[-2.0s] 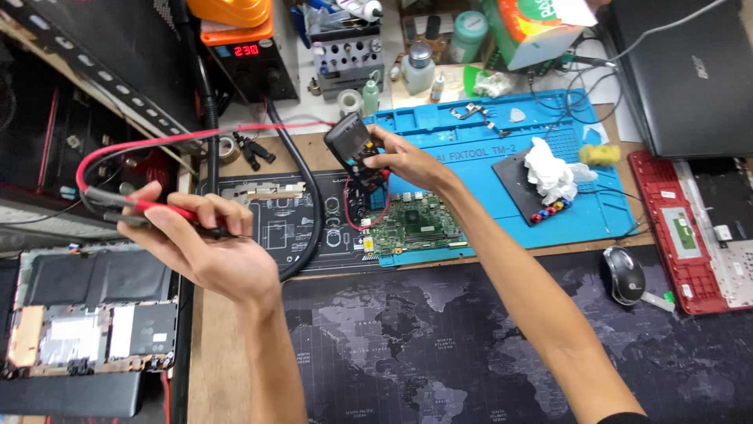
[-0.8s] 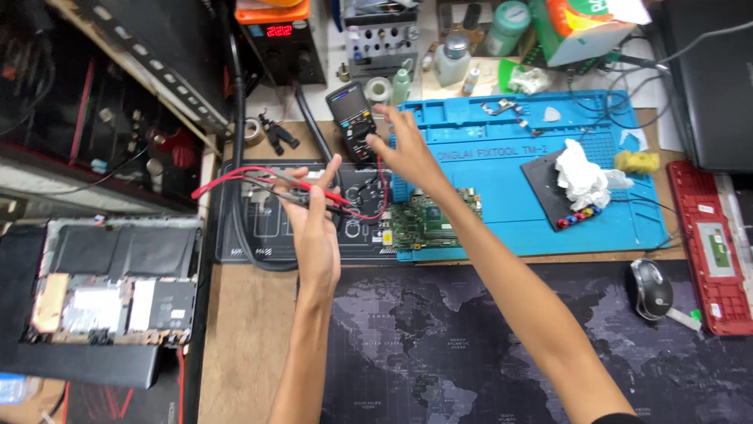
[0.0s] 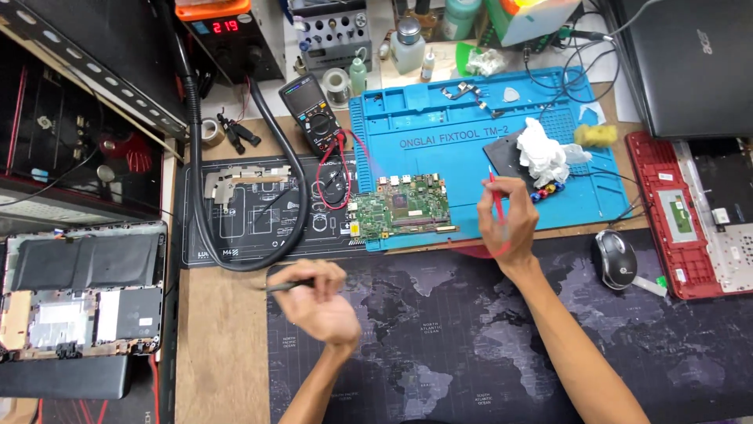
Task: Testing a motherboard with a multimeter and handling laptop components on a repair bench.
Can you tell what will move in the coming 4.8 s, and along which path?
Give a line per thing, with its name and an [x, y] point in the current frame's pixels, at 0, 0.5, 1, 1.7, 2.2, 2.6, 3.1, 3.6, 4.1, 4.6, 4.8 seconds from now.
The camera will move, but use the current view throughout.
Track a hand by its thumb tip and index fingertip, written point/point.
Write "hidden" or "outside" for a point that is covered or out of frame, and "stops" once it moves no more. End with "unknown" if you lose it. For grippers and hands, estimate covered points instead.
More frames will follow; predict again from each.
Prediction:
red multimeter probe: [498, 203] [472, 197] [477, 181] [470, 182] [465, 186] [465, 186] [474, 191] [470, 192] [468, 191] [467, 183] [467, 184]
black multimeter probe: [289, 284] [380, 216] [418, 180] [409, 192] [407, 194] [407, 194] [415, 201] stops
left hand: [306, 282]/[309, 275] [394, 205]/[401, 181] [422, 186]/[425, 166] [416, 193]/[420, 186] [413, 193]/[417, 187] [413, 193]/[418, 187] [422, 199]/[427, 195] stops
right hand: [489, 190]/[492, 188] [456, 198]/[456, 191] [469, 182]/[468, 185] [457, 181]/[458, 183] [451, 188]/[451, 185] [451, 186]/[449, 185] [464, 187]/[465, 196] [456, 190]/[458, 199] [455, 189]/[457, 197] stops

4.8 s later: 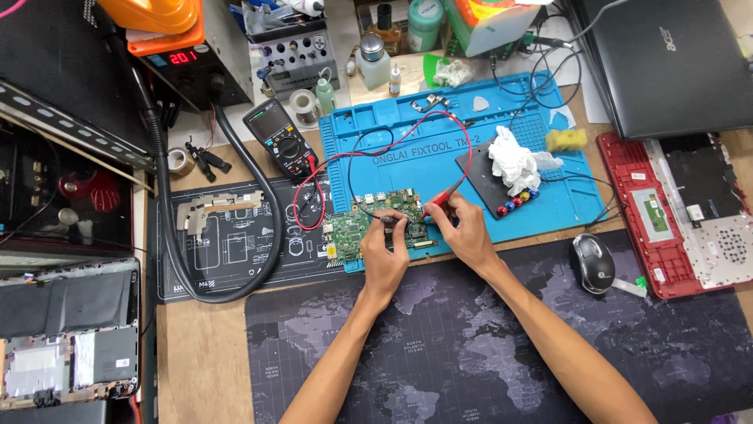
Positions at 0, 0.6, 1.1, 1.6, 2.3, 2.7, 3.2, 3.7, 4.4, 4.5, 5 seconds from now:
red multimeter probe: [441, 199] [448, 199] [448, 199] [443, 199] [358, 206] [355, 206] [354, 203] [357, 205] [357, 205] [357, 205] [377, 202]
black multimeter probe: [388, 220] [394, 207] [397, 207] [328, 224] [303, 242] [306, 241] [307, 241] [309, 242] [309, 242] [309, 242] [304, 248]
left hand: [398, 219]/[403, 218] [400, 206]/[406, 195] [404, 207]/[409, 198] [339, 223]/[340, 214] [317, 238]/[319, 236] stops
right hand: [427, 205]/[428, 208] [439, 199]/[438, 200] [437, 199]/[437, 200] [435, 197]/[434, 195] [349, 210]/[348, 212] [345, 210]/[347, 214] [342, 211]/[347, 217] [345, 209]/[349, 219] [345, 210]/[349, 218] [346, 210]/[349, 219] [366, 203]/[362, 205]

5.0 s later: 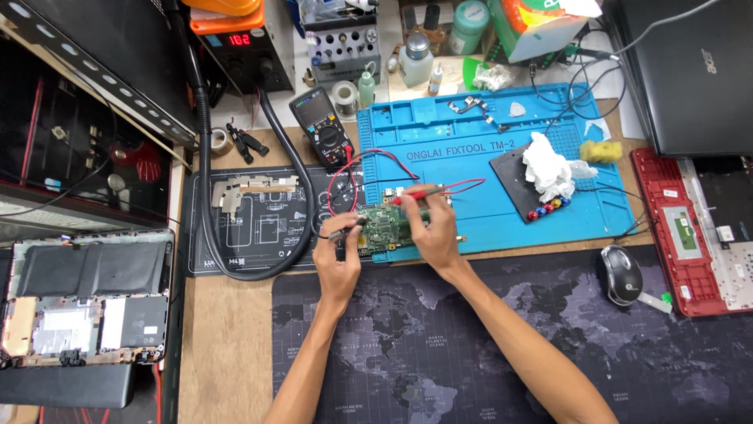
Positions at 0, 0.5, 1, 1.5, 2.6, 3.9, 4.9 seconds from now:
red multimeter probe: [416, 196] [420, 216] [418, 215] [419, 214] [419, 214] [419, 215] [458, 210]
black multimeter probe: [342, 233] [358, 210] [361, 216] [360, 213] [361, 213] [362, 214] [354, 222]
left hand: [358, 225]/[358, 224] [366, 209]/[369, 208] [366, 214]/[371, 212] [366, 213]/[372, 210] [367, 213]/[373, 210] [369, 212]/[373, 210] [364, 221]/[364, 221]
right hand: [405, 196]/[400, 198] [407, 216]/[405, 213] [408, 216]/[406, 212] [411, 215]/[406, 214] [411, 215]/[405, 214] [410, 215]/[406, 215] [464, 196]/[450, 206]

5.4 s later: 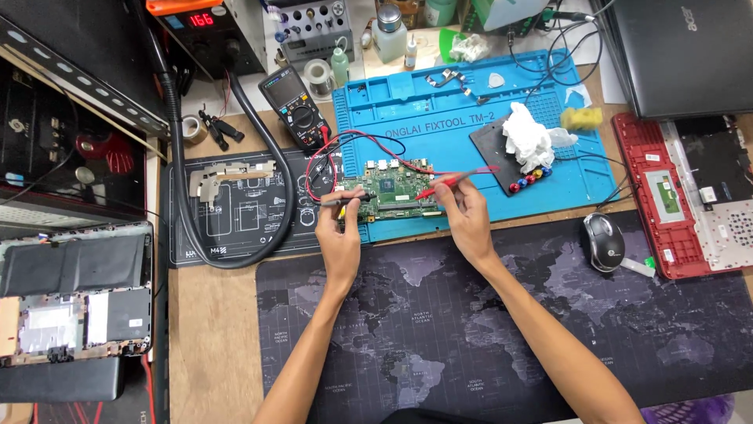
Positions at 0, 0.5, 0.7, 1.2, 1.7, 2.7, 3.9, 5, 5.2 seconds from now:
red multimeter probe: [440, 186] [409, 213] [403, 211] [401, 213] [401, 211] [387, 227] [493, 183] [326, 125] [318, 115]
black multimeter probe: [347, 200] [336, 220] [336, 219] [341, 221] [343, 223] [379, 223] [488, 170] [323, 120] [316, 110]
left hand: [354, 200]/[356, 198] [345, 217]/[347, 216] [345, 215]/[345, 216] [346, 217]/[350, 214] [352, 219]/[354, 216] [369, 247]/[372, 215] [301, 177]/[310, 169] [224, 125]/[214, 113] [225, 122]/[218, 109]
right hand: [436, 184]/[428, 186] [401, 216]/[398, 212] [394, 212]/[392, 211] [391, 216]/[390, 212] [392, 213]/[388, 210] [382, 230]/[382, 243] [490, 152]/[452, 145] [338, 135]/[313, 97] [331, 124]/[306, 86]

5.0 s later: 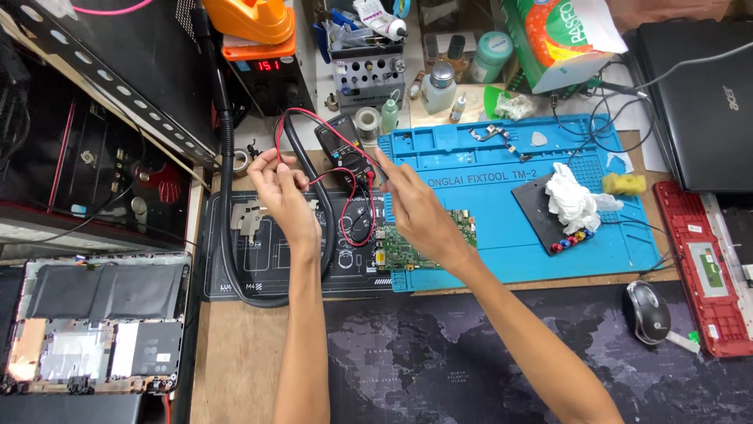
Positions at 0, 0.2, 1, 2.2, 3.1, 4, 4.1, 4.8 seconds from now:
green laptop motherboard: [425, 241] [425, 241] [425, 241] [425, 241] [425, 241] [427, 240] [429, 242] [439, 256]
left hand: [282, 167]/[274, 155] [283, 163]/[278, 151] [315, 161]/[307, 138] [304, 165]/[286, 158] [325, 172]/[317, 147] [408, 262]/[396, 227] [419, 273]/[399, 225] [428, 292]/[408, 256]
right hand: [397, 188]/[376, 150] [392, 178]/[372, 140] [382, 167]/[378, 150] [345, 189]/[342, 179] [346, 209]/[334, 196] [470, 233]/[471, 215] [469, 234]/[472, 217] [495, 229]/[488, 214]

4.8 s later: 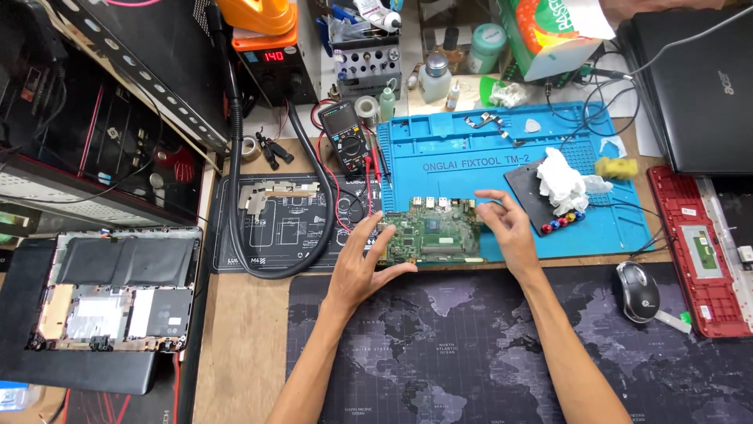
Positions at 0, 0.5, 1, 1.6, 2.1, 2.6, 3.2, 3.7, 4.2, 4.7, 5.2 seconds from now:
green laptop motherboard: [429, 233] [377, 252] [302, 206] [277, 199] stops
crumpled white tissue: [562, 183] [562, 183] [562, 183] [562, 183] [562, 183] [562, 183] [558, 176] [563, 140] stops
left hand: [415, 263]/[395, 227] [341, 280]/[314, 236] [249, 260]/[222, 237] [245, 262]/[227, 240] [253, 261]/[241, 235] [330, 228]/[335, 210] [429, 207]/[431, 193] stops
right hand: [481, 206]/[475, 193] [432, 229]/[417, 220] [322, 231]/[327, 208] [288, 229]/[303, 208] [372, 223]/[364, 212] [421, 221]/[416, 212] [554, 187]/[568, 169] [579, 164]/[581, 148] [571, 188]/[592, 153] [694, 173]/[677, 171] [719, 182]/[700, 177]

